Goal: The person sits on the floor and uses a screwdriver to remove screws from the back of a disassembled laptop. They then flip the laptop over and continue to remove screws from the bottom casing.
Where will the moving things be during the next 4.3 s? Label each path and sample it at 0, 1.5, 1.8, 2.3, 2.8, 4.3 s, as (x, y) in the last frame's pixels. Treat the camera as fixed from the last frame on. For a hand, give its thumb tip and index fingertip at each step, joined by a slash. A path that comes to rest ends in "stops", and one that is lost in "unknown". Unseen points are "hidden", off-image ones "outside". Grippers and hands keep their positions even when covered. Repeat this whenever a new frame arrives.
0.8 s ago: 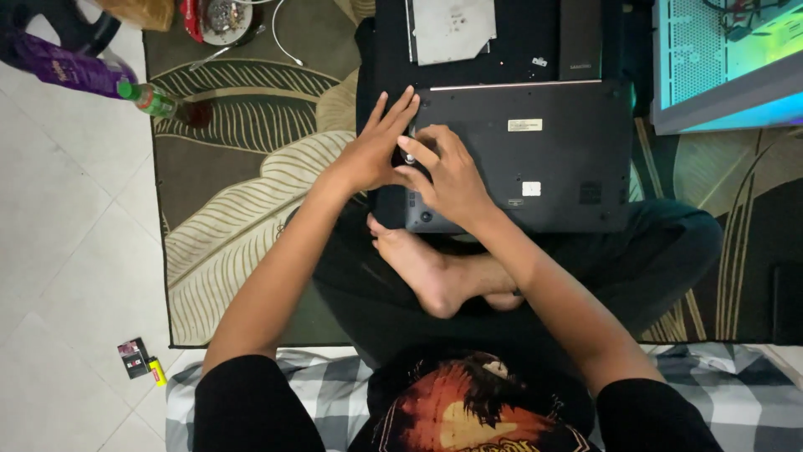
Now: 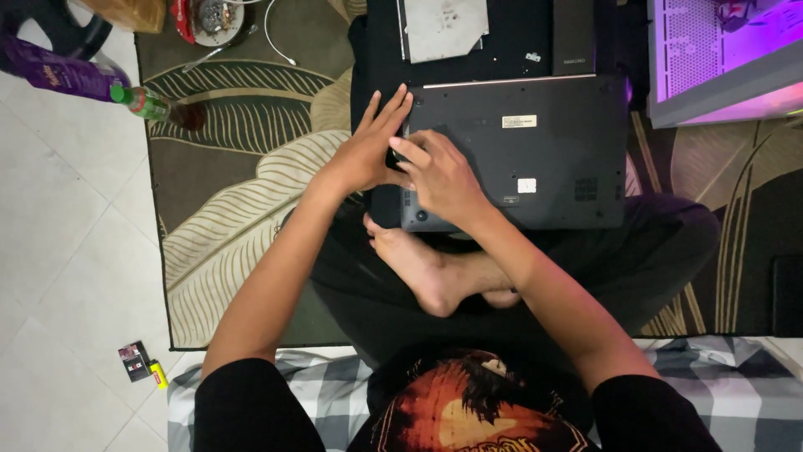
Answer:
black and silver screwdriver: (399, 153) (556, 157) (558, 155) (564, 156) (566, 153) (583, 169)
silver laptop optical drive: (444, 21) (444, 21) (448, 9) (447, 8) (441, 12) (528, 159)
left hand: (407, 184)/(409, 99) (488, 109)/(493, 85) (458, 29)/(396, 3) (447, 27)/outside (433, 14)/outside (520, 156)/(500, 139)
right hand: (401, 164)/(391, 137) (545, 151)/(545, 130) (548, 151)/(548, 131) (550, 150)/(552, 128) (555, 149)/(554, 127) (555, 155)/(570, 159)

